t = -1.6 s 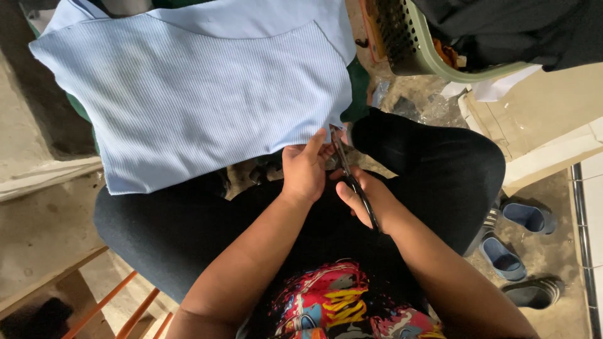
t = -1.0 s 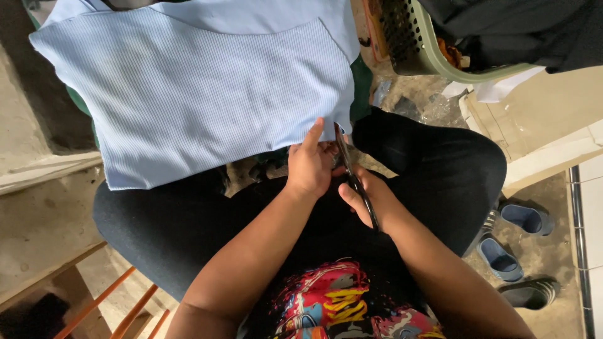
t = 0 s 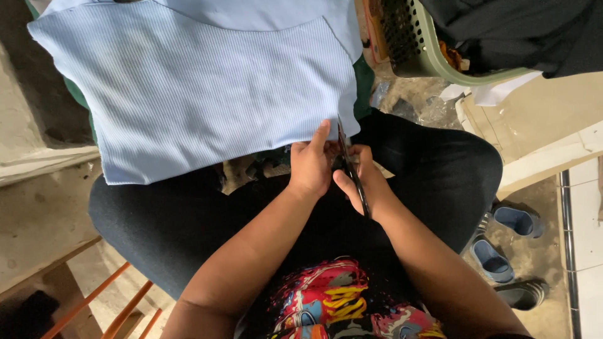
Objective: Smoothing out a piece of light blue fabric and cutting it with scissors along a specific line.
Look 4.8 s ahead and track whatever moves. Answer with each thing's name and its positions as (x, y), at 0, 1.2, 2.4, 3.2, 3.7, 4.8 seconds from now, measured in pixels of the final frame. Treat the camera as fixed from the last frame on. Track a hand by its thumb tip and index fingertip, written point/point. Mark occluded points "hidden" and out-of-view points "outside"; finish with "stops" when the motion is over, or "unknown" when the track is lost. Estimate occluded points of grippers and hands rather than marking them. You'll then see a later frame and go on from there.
black-handled scissors: (349, 164) (347, 154) (345, 149) stops
left hand: (328, 118)/(333, 137) (336, 132)/(334, 137) (340, 127)/(336, 136) stops
right hand: (326, 171)/(344, 154) (325, 161)/(346, 130) (323, 162)/(332, 146) (323, 159)/(333, 169) (325, 155)/(337, 169) (324, 153)/(336, 169)

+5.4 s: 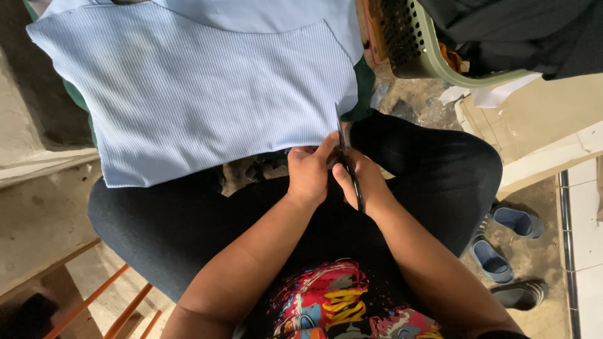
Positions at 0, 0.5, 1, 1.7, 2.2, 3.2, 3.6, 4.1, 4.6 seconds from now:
black-handled scissors: (346, 154) (346, 147) (343, 137) (342, 134) (341, 134) (343, 133) (343, 130) (341, 117) (337, 111)
right hand: (327, 164)/(333, 161) (331, 151)/(342, 146) (323, 140)/(339, 139) (323, 134)/(339, 138) (324, 134)/(341, 138) (327, 132)/(343, 138) (330, 130)/(344, 136) (326, 116)/(344, 127) (313, 110)/(337, 124)

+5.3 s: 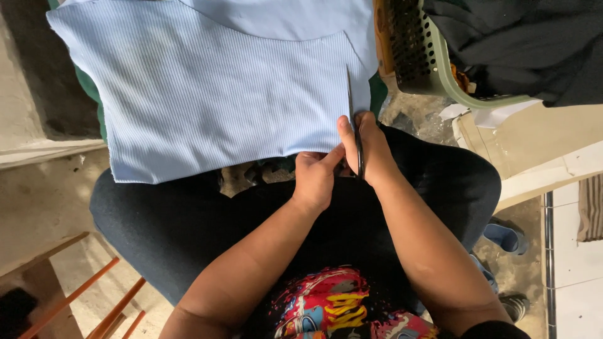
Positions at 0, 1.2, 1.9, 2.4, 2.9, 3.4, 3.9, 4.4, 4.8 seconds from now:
black-handled scissors: (352, 120) (352, 119) (351, 120) (354, 117) (352, 108) stops
right hand: (338, 115)/(351, 128) (336, 114)/(349, 130) (330, 115)/(347, 131) (341, 113)/(351, 134) (328, 101)/(346, 123) (323, 97)/(344, 119) stops

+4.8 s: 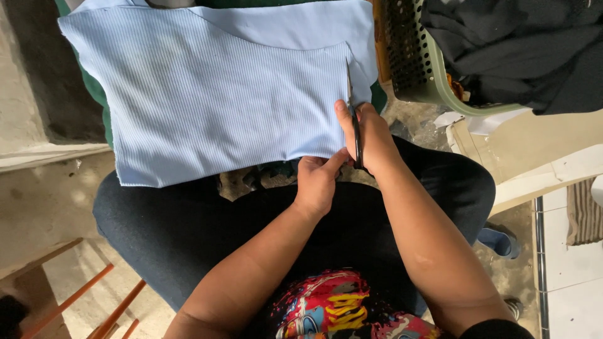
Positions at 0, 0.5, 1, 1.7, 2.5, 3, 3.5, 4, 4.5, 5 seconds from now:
black-handled scissors: (352, 111) (352, 111) (351, 111) (354, 114) (366, 152) (385, 129) (394, 128) (375, 133) (374, 130) (417, 127)
light blue ribbed fabric: (222, 94) (221, 94) (222, 94) (221, 94) (222, 94) (227, 93) (230, 90) (232, 89) stops
left hand: (347, 149)/(346, 155) (347, 149)/(346, 154) (345, 151)/(343, 158) (345, 148)/(339, 160) (343, 147)/(335, 161) (326, 144)/(331, 160) (354, 155)/(357, 172) (325, 109)/(318, 75) (336, 112)/(318, 68) (341, 124)/(332, 73)
right hand: (329, 101)/(349, 127) (328, 101)/(348, 124) (328, 102)/(348, 124) (333, 106)/(356, 129) (352, 158)/(360, 157) (357, 124)/(371, 121) (370, 132)/(387, 117) (352, 133)/(363, 131) (349, 133)/(362, 129) (390, 125)/(415, 112)

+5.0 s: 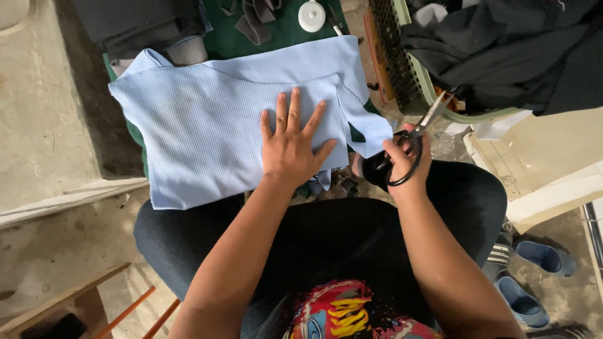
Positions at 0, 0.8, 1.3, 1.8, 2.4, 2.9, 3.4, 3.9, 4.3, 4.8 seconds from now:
black-handled scissors: (413, 139) (440, 114) (366, 76) (373, 73) (383, 64) (388, 51) (357, 70) (346, 75) (352, 73) (360, 87)
left hand: (334, 143)/(322, 100) (331, 121)/(327, 95) (330, 115)/(330, 83) (329, 114)/(328, 82) (327, 114)/(329, 82) (331, 110)/(333, 81) (330, 111)/(332, 80) (329, 115)/(334, 79) stops
right hand: (386, 140)/(410, 126) (413, 114)/(447, 106) (348, 96)/(371, 61) (357, 90)/(381, 59) (367, 79)/(380, 59) (372, 61)/(392, 45) (352, 85)/(357, 56) (340, 87)/(343, 47) (345, 89)/(348, 52) (349, 103)/(365, 65)

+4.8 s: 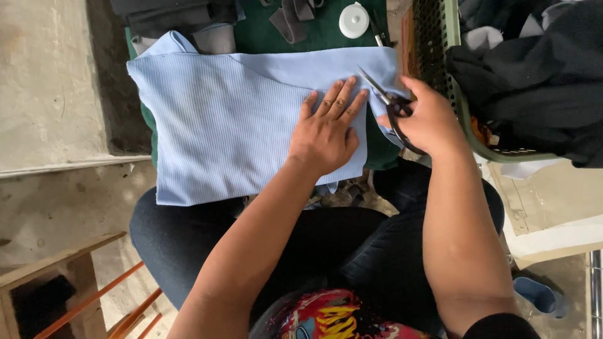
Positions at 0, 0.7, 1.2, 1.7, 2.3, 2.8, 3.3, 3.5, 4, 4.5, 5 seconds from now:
black-handled scissors: (391, 105) (406, 102) (380, 156) (385, 154) (382, 153) (382, 151) (376, 145) (373, 143) stops
right hand: (377, 121)/(401, 81) (396, 113)/(424, 99) (368, 157)/(381, 157) (379, 164)/(387, 152) (379, 169)/(383, 158) (379, 162)/(384, 154) (369, 157)/(380, 147) (365, 152)/(377, 144) (366, 152)/(375, 144) (367, 155)/(376, 147) (364, 149)/(374, 143)

